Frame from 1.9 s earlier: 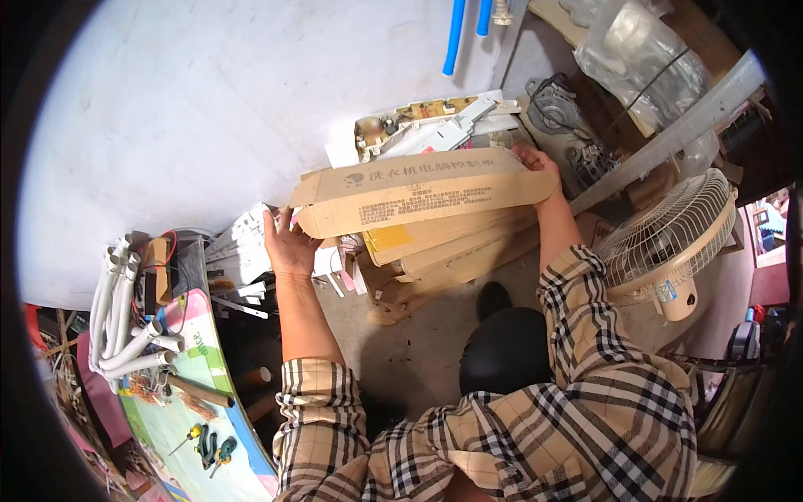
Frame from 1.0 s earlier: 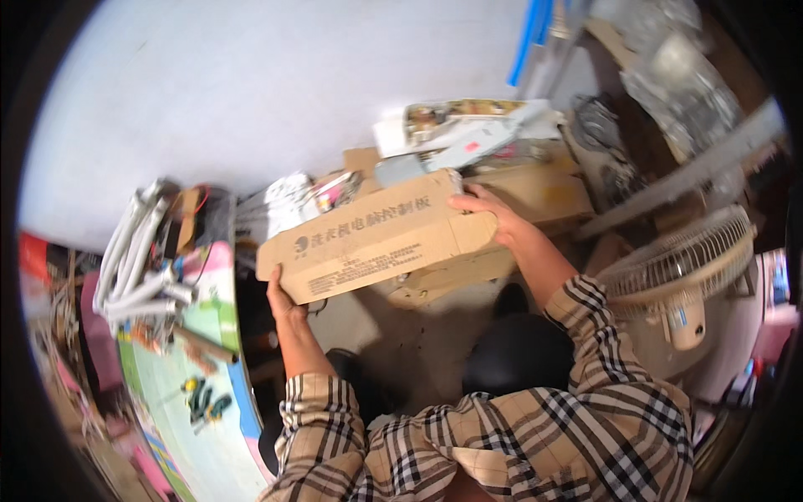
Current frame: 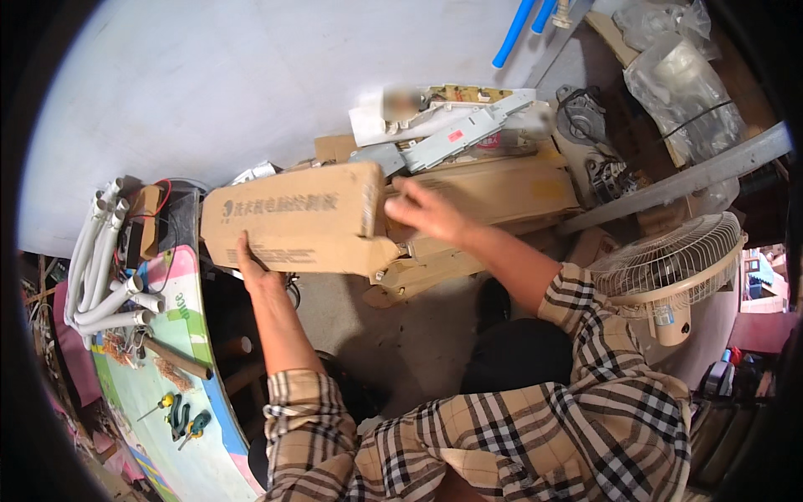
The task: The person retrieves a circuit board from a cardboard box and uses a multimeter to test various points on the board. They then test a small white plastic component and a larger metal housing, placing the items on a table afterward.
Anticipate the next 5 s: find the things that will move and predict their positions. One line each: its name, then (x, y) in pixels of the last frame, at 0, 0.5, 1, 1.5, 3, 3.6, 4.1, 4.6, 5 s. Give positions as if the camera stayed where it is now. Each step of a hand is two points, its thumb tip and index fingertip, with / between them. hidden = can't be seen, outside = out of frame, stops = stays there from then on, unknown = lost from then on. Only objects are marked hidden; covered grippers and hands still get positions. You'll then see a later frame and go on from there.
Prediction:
long printed cardboard box: (296, 220) (275, 199) (268, 200) (250, 204) stops
circuit board in grey housing: (449, 138) (445, 142) (423, 96) (433, 226) (381, 206) (378, 210) (375, 207) (368, 205) (363, 201)
left hand: (244, 232)/(255, 221) (231, 214)/(239, 206) (275, 218)/(286, 221) (368, 178)/(389, 184) (380, 208)/(373, 190) (369, 212)/(359, 191) (370, 217)/(361, 196) (385, 212)/(377, 200) (388, 214)/(385, 201)
right hand: (386, 209)/(397, 183) (468, 132)/(470, 140) (440, 97)/(444, 100) (445, 202)/(429, 187) (431, 227)/(426, 220) (429, 230)/(421, 219) (437, 221)/(429, 211) (432, 213)/(435, 212) (436, 207)/(441, 196)

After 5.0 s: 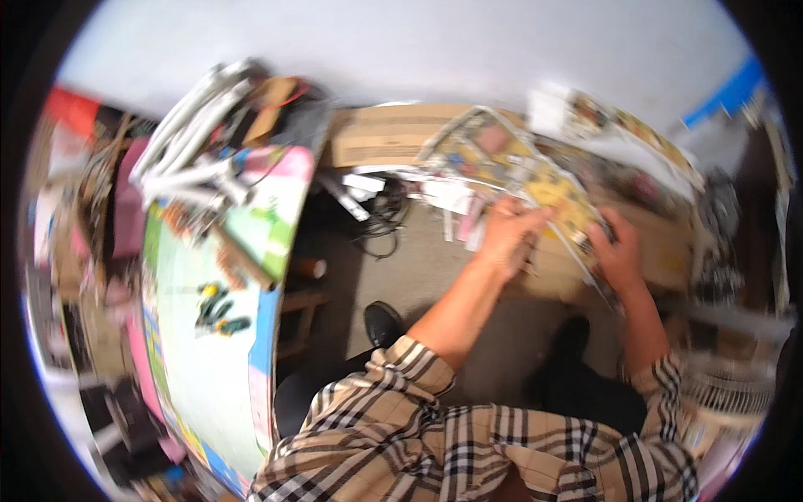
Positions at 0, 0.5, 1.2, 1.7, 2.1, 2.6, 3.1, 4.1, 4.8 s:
circuit board in grey housing: (533, 188) (476, 159) (361, 207) (349, 211) (352, 209) (383, 238) (429, 231) (448, 272) (449, 251)
black analog multimeter: (238, 125) (238, 125) (238, 125) (239, 120) (226, 131) (435, 163) (627, 232) (617, 238) (617, 238)
pair of red and black test probes: hidden hidden hidden hidden hidden (567, 230) (545, 235) (549, 228) (622, 95)
left hand: (550, 212)/(549, 197) (504, 186)/(518, 180) (376, 203)/(391, 201) (368, 208)/(380, 201) (364, 210)/(383, 204) (386, 242)/(397, 233) (427, 227)/(430, 220) (447, 264)/(452, 262) (447, 245)/(448, 240)
right hand: (589, 227)/(594, 218) (560, 196)/(560, 186) (277, 127)/(285, 109) (246, 138)/(263, 86) (238, 130)/(249, 77) (538, 207)/(550, 161) (612, 264)/(653, 253) (551, 311)/(554, 292) (611, 98)/(605, 110)

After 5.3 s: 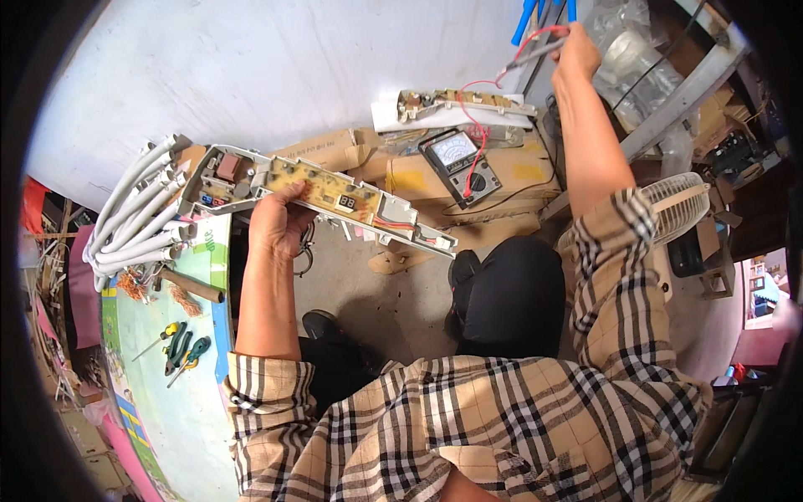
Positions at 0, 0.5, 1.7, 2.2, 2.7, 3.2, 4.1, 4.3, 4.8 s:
circuit board in grey housing: (314, 193) (314, 219) (334, 239) (324, 251) (340, 246) (332, 247) (362, 263) (350, 261) (341, 251)
pair of red and black test probes: (537, 53) (435, 144) (485, 189) (518, 165) (458, 193) (445, 206) (441, 226) (477, 207) (456, 188)
left hand: (299, 180)/(305, 180) (304, 217)/(316, 209) (322, 240)/(330, 234) (313, 251)/(318, 248) (329, 247)/(337, 243) (319, 249)/(329, 243) (347, 263)/(354, 260) (339, 259)/(345, 256) (335, 249)/(342, 245)
right hand: (567, 26)/(558, 30) (483, 82)/(449, 106) (526, 159)/(499, 167) (557, 143)/(542, 148) (488, 158)/(477, 173) (470, 169)/(456, 186) (437, 181)/(441, 180) (461, 177)/(469, 170) (490, 139)/(462, 159)

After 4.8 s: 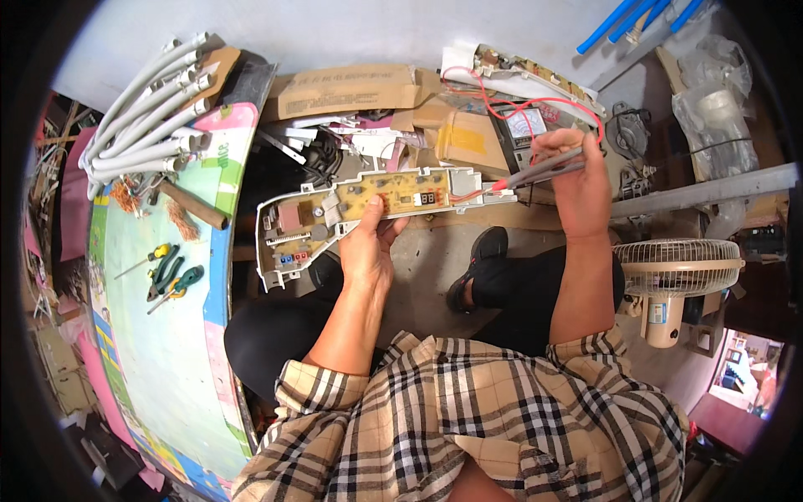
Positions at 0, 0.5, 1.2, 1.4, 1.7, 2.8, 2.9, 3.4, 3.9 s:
circuit board in grey housing: (379, 201) (377, 195) (370, 188) (367, 193) (377, 201) (380, 202) (385, 202) (395, 200) (395, 203)
pair of red and black test probes: (537, 171) (504, 187) (528, 178) (528, 179) (498, 190) (423, 237) (406, 243) (391, 248) (386, 250)
left hand: (374, 197)/(381, 193) (367, 194)/(375, 188) (355, 190)/(367, 182) (364, 191)/(373, 186) (386, 196)/(384, 192) (408, 204)/(412, 207) (409, 207)/(416, 212) (407, 205)/(415, 206) (405, 205)/(412, 203)
right hand: (588, 134)/(553, 144) (516, 177)/(515, 173) (543, 160)/(520, 157) (543, 163)/(520, 156) (516, 176)/(496, 172) (431, 227)/(413, 219) (409, 235)/(396, 227) (382, 249)/(376, 240) (376, 255)/(373, 244)

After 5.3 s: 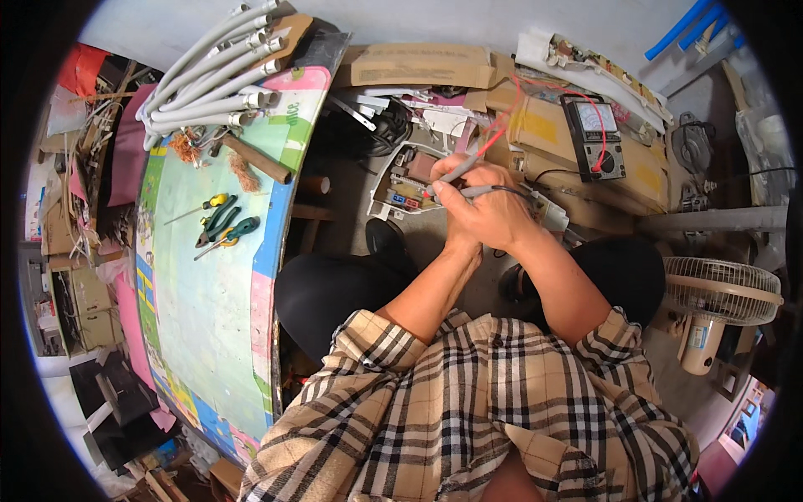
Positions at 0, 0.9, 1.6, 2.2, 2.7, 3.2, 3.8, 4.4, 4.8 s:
circuit board in grey housing: (414, 179) (409, 181) hidden hidden hidden hidden hidden (451, 164) (438, 158)
pair of red and black test probes: (462, 181) (460, 178) (455, 184) (442, 194) (458, 184) (447, 187) (438, 191) (615, 128) (659, 146)
right hand: (439, 189)/(441, 182) (431, 188)/(431, 185) (429, 195)/(429, 190) (424, 202)/(431, 197) (432, 191)/(430, 187) (422, 194)/(422, 189) (416, 195)/(417, 190) (606, 106)/(590, 97) (663, 129)/(644, 116)

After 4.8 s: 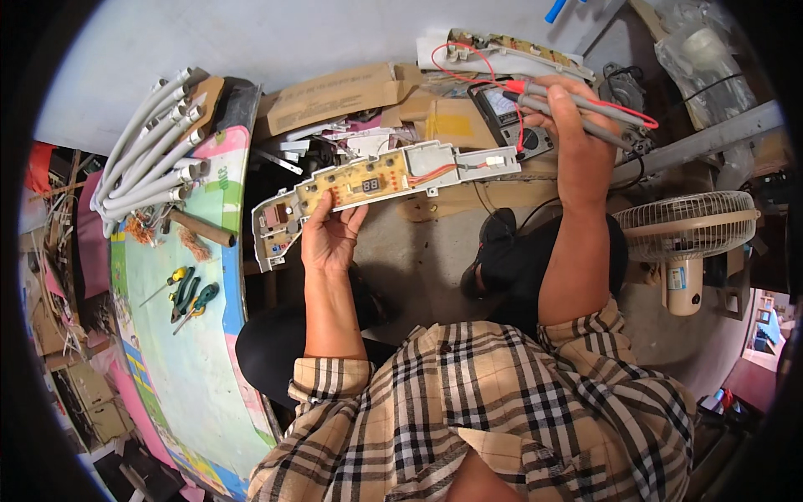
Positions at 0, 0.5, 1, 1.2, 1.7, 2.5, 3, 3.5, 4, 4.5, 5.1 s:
circuit board in grey housing: (358, 187) (352, 182) (397, 192) (426, 209) (436, 224) (446, 228) (469, 261) (470, 266) (470, 267) (470, 271) (468, 274)
pair of red and black test probes: (562, 108) (582, 129) (512, 136) (503, 159) (471, 172) (459, 181) (508, 201) (509, 216) (506, 226) stops
left hand: (324, 192)/(334, 183) (306, 194)/(313, 186) (357, 196)/(359, 190) (397, 210)/(400, 207) (411, 225)/(435, 234) (448, 237)/(444, 223) (466, 257)/(465, 249) (465, 262)/(466, 255) (463, 263)/(466, 255) stops
right hand: (560, 90)/(539, 84) (586, 110)/(563, 107) (520, 120)/(495, 117) (497, 141)/(477, 141) (458, 161)/(447, 164) (445, 171)/(434, 176) (484, 197)/(482, 206) (488, 218)/(487, 227) (485, 233)/(485, 235) (485, 236)/(484, 240) (482, 240)/(484, 243)

